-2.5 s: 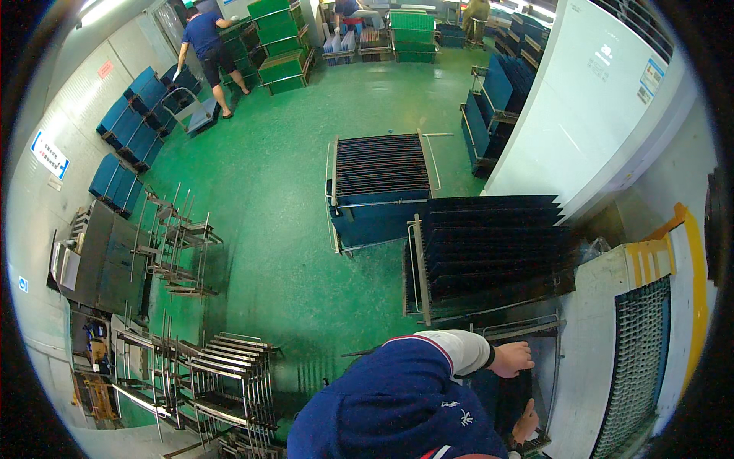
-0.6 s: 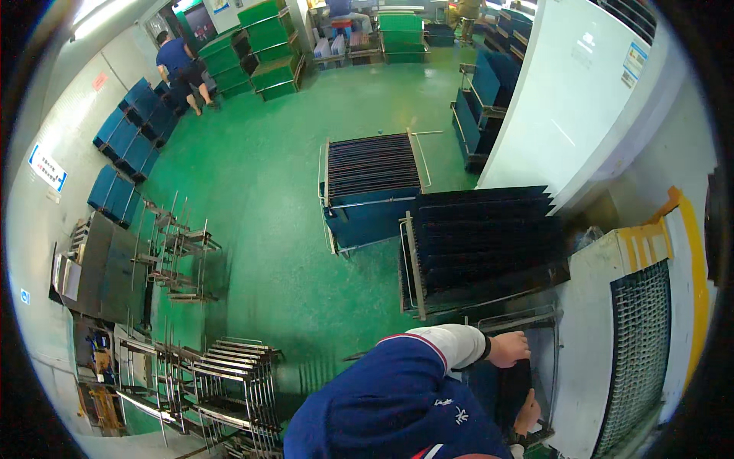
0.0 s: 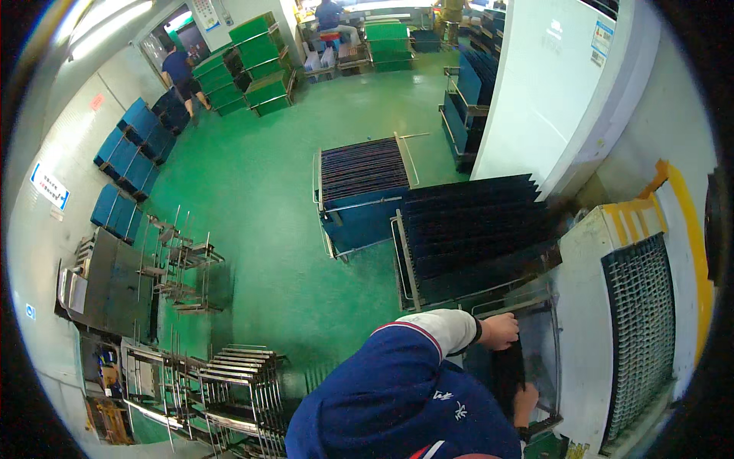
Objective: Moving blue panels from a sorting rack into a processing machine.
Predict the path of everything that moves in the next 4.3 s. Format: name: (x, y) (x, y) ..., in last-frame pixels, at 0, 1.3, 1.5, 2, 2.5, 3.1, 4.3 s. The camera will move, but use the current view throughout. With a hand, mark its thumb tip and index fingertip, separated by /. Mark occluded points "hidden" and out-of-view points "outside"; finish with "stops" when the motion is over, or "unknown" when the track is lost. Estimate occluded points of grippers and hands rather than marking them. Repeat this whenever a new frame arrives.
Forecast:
blue panel: hidden (635, 342) (652, 336) (663, 326) (662, 311) (670, 316) (670, 316)
left hand: (506, 346)/(507, 341) (500, 343)/(502, 336) (502, 342)/(504, 336) (500, 343)/(505, 336) (499, 343)/(502, 337) (505, 345)/(507, 337) (492, 366)/(491, 346)
right hand: (518, 386)/(522, 389) (632, 378)/(630, 378) (638, 366)/(635, 366) (642, 332)/(644, 329) (642, 327)/(646, 319) (561, 353)/(562, 348) (511, 380)/(514, 377)

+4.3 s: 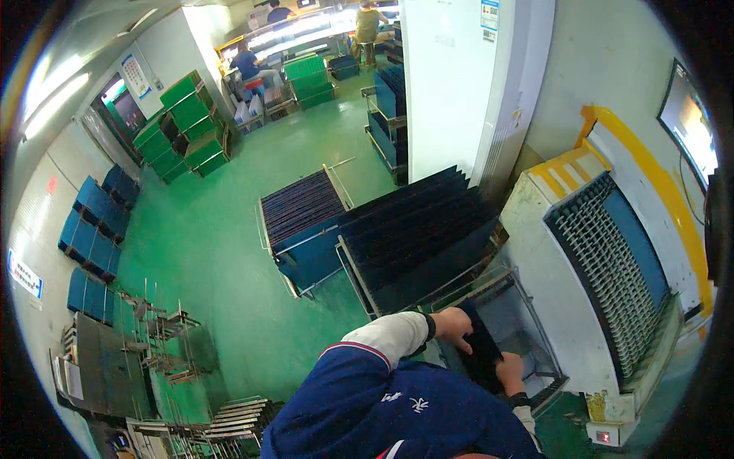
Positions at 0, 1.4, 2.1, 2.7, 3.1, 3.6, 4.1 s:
blue panel: hidden (644, 288) (654, 271) (641, 265) (623, 269) (618, 254) (618, 254)
right hand: (498, 360)/(500, 356) (605, 334)/(602, 335) (600, 306)/(600, 303) (596, 294)/(606, 284) (604, 294)/(611, 284) (567, 325)/(570, 319) (480, 374)/(481, 373)

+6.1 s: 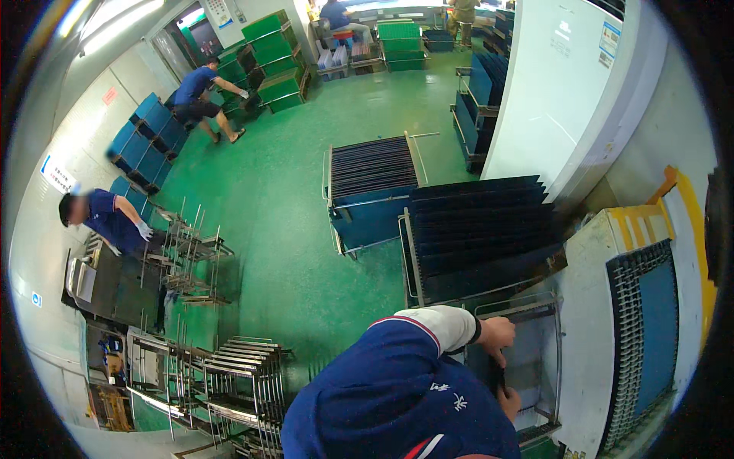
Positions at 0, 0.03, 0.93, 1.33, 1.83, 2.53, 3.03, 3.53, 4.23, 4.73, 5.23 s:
blue panel: hidden hidden hidden hidden hidden hidden (502, 366) (603, 371) (630, 360) (634, 353) (632, 350)
left hand: (499, 366)/(501, 345) (500, 366)/(500, 345) (499, 363)/(496, 344) (500, 364)/(497, 344) (500, 365)/(498, 345) (482, 366)/(491, 359) (480, 373)/(484, 360) (486, 373)/(481, 357) (488, 373)/(484, 352) (487, 374)/(483, 352) (493, 376)/(486, 352)
right hand: (500, 387)/(500, 392) (499, 387)/(500, 393) (496, 389)/(500, 393) (496, 390)/(500, 393) (497, 392)/(500, 392) (495, 389)/(498, 394) (497, 391)/(499, 393) (594, 425)/(594, 423) (598, 391)/(594, 390) (603, 382)/(594, 380) (589, 384)/(580, 382)

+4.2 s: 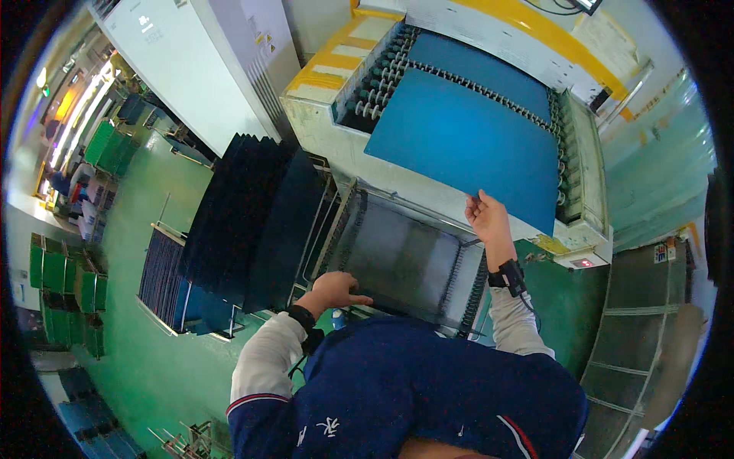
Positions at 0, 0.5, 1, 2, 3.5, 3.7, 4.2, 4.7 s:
left hand: (370, 303)/(352, 290) (370, 304)/(351, 292) (376, 300)/(352, 290) (378, 301)/(361, 281) (366, 308)/(353, 278) (364, 310)/(351, 278) (349, 307)/(349, 297) (341, 312)/(338, 303)
right hand: (481, 190)/(477, 193) (475, 180)/(466, 188) (465, 196)/(456, 205) (409, 299)/(418, 298) (392, 306)/(404, 304) (389, 311)/(398, 307) (402, 308)/(403, 305) (405, 311)/(404, 308)

